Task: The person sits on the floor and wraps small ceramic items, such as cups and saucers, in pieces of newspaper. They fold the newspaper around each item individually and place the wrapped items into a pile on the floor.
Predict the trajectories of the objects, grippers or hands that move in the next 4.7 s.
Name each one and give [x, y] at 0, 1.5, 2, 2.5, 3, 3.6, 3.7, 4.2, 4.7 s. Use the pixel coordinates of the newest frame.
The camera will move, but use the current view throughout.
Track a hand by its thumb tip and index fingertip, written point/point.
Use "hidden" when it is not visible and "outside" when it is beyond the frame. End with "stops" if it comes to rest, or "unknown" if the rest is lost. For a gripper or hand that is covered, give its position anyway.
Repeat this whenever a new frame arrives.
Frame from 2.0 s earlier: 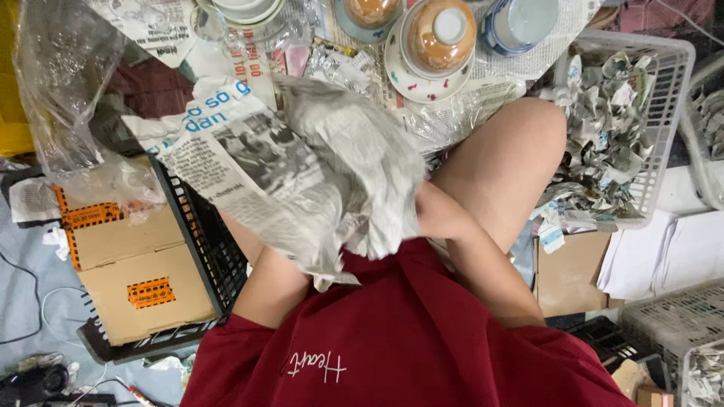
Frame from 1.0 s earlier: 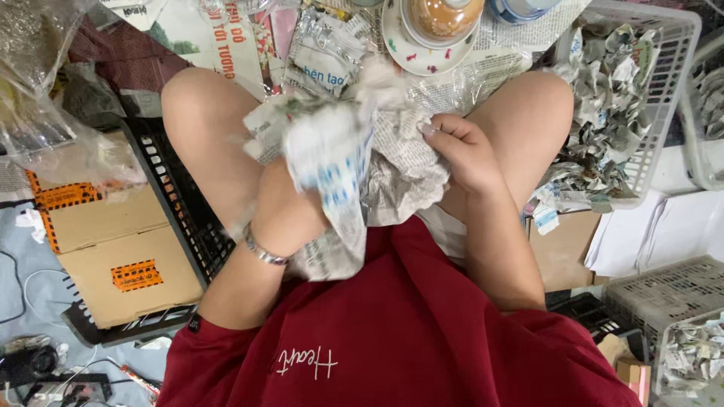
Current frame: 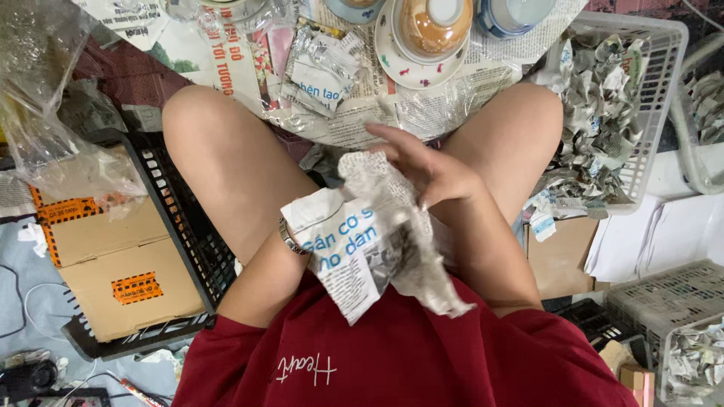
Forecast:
newspaper sheet with green panel and crowd photo: [368, 237] [371, 157] [345, 141] [316, 115] [302, 122] [326, 156] [322, 149] [335, 155] [331, 139]
left hand: [372, 206]/[387, 193] [380, 173]/[365, 148] [364, 150]/[371, 140] [358, 123]/[319, 114] [360, 139]/[340, 121] [344, 172]/[339, 152] [328, 168]/[317, 149] [185, 166]/[140, 149] [370, 189]/[384, 174]
right hand: [424, 205]/[379, 122] [394, 137]/[372, 120] [430, 181]/[381, 160] [368, 190]/[374, 152] [377, 169]/[371, 140] [402, 162]/[387, 146] [401, 157]/[385, 144] [413, 144]/[396, 132] [424, 143]/[398, 138]

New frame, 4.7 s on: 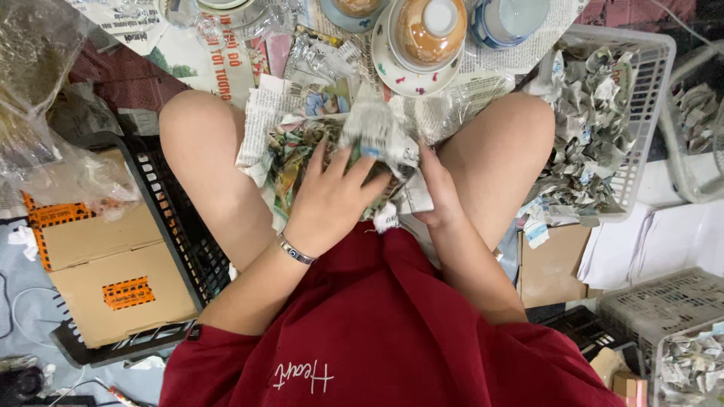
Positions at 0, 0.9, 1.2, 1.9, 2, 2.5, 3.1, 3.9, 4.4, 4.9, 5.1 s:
newspaper sheet with green panel and crowd photo: [328, 141] [378, 164] [399, 199] [386, 143] [386, 146] [375, 171] [399, 164] [428, 190] [404, 211] [388, 218] [379, 213]
left hand: [367, 190]/[381, 176] [329, 152]/[263, 93] [368, 196]/[348, 123] [350, 167]/[348, 143] [349, 169]/[346, 140] [354, 190]/[353, 164] [335, 200]/[330, 168] [314, 233]/[348, 168] [360, 188]/[372, 169] [359, 186]/[374, 174] [349, 171]/[379, 167]
right hand: [421, 145]/[396, 140] [463, 129]/[449, 112] [447, 156]/[437, 132] [473, 131]/[428, 123] [450, 144]/[412, 141] [440, 186]/[421, 149] [466, 198]/[468, 183] [477, 188]/[480, 155] [453, 198]/[445, 152] [434, 199]/[424, 184] [410, 172]/[418, 147]

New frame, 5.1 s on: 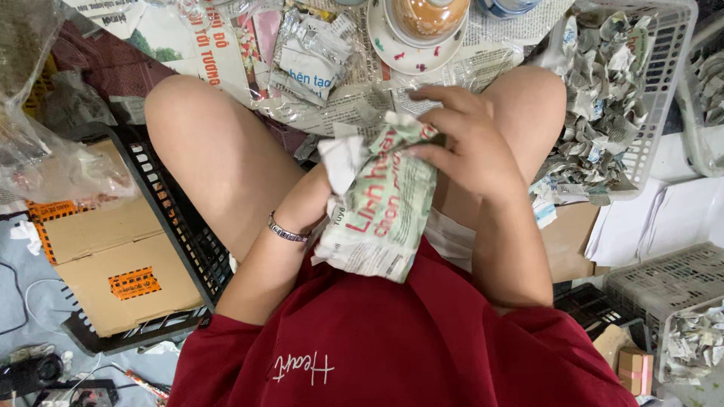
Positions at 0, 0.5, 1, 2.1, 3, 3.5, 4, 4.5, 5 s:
newspaper sheet with green panel and crowd photo: [379, 198] [382, 141] [367, 168] [381, 203] [390, 161] [404, 191] [368, 178] [353, 161] [353, 169]
left hand: [347, 155]/[379, 151] [331, 157]/[357, 145] [329, 151]/[335, 129] [345, 189]/[353, 156] [373, 175]/[376, 165] [380, 204]/[382, 191] [368, 176]/[372, 163] [359, 165]/[369, 160] [341, 176]/[346, 173]
right hand: [410, 156]/[418, 129] [361, 187]/[361, 147] [418, 168]/[445, 122] [436, 188]/[425, 191] [425, 184]/[426, 142] [431, 164]/[410, 147] [389, 190]/[370, 172] [375, 208]/[358, 170] [370, 161]/[366, 144]

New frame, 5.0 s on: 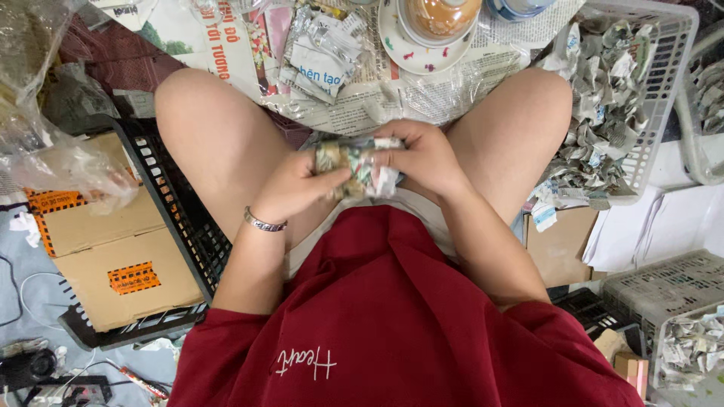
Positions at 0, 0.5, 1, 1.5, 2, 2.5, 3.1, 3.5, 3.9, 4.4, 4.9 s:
newspaper sheet with green panel and crowd photo: [356, 167] [356, 152] [351, 141] [311, 54] [336, 64] [338, 55] [331, 42] [323, 21] [329, 49] stops
left hand: [345, 174]/[350, 171] [346, 151]/[339, 153] [352, 155]/[347, 150] [287, 71]/[298, 63] [338, 72]/[329, 76] [335, 80]/[323, 42] [334, 82]/[309, 39] [328, 80]/[307, 27] [314, 79]/[307, 41] [322, 88]/[324, 70] [275, 63]/[290, 43]
right hand: [374, 158]/[370, 142] [360, 143]/[362, 113] [357, 103]/[361, 115] [368, 84]/[367, 47] [377, 102]/[387, 69] [356, 98]/[354, 62] [353, 82]/[348, 42] [346, 86]/[336, 35] outside unknown

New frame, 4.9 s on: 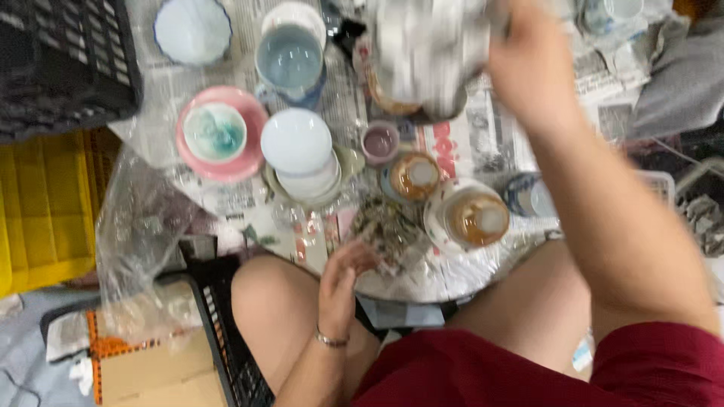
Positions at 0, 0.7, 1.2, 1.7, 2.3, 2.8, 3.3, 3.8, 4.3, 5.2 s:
newspaper sheet with large red masthead: [430, 51] [396, 339] [422, 334] [427, 358] [423, 345] [416, 338] [409, 333] [400, 307] [395, 304] [427, 323]
small pale green ceramic bowl: hidden hidden hidden hidden hidden hidden [449, 362] [590, 223] [554, 198] [580, 288]
left hand: [353, 271]/[359, 245] [358, 310]/[398, 292] [367, 304]/[380, 281] [378, 335]/[399, 293] [381, 306]/[384, 305] [376, 301]/[381, 306] [372, 306]/[389, 301] [355, 296]/[368, 280] [359, 292]/[373, 281] [371, 300]/[389, 284]
right hand: [465, 102]/[470, 87] [444, 381]/[419, 373] [469, 357]/[467, 333] [453, 336]/[445, 321] [438, 396]/[452, 382] [447, 344]/[454, 327] [449, 325]/[444, 313] [603, 219]/[597, 202] [569, 193]/[587, 175] [464, 317]/[469, 284]

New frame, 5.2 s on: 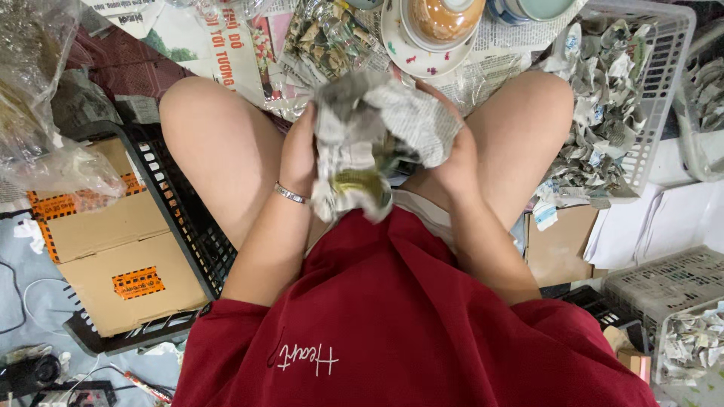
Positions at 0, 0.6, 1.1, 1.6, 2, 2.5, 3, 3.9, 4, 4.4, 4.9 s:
newspaper sheet with large red masthead: [373, 136] [397, 141] [368, 121] [348, 119] [335, 115] [320, 143] [363, 171] [338, 149] [332, 155] [354, 141] [371, 169]
left hand: [311, 106]/[335, 95] [377, 156]/[353, 106] [268, 111]/[280, 99] [251, 103]/[281, 77] [264, 103]/[292, 83] [245, 92]/[275, 70] [356, 98]/[352, 69] [394, 173]/[376, 170] [407, 186]/[395, 172] [418, 212]/[418, 164] [366, 156]/[384, 154]
right hand: [413, 126]/[423, 88] [443, 122]/[436, 100] [467, 107]/[460, 96] [439, 137]/[444, 107] [422, 136]/[415, 105] [414, 224]/[397, 202] [398, 198]/[380, 100] [442, 132]/[403, 104] [442, 135]/[406, 110] [449, 132]/[417, 104] [411, 172]/[402, 136]

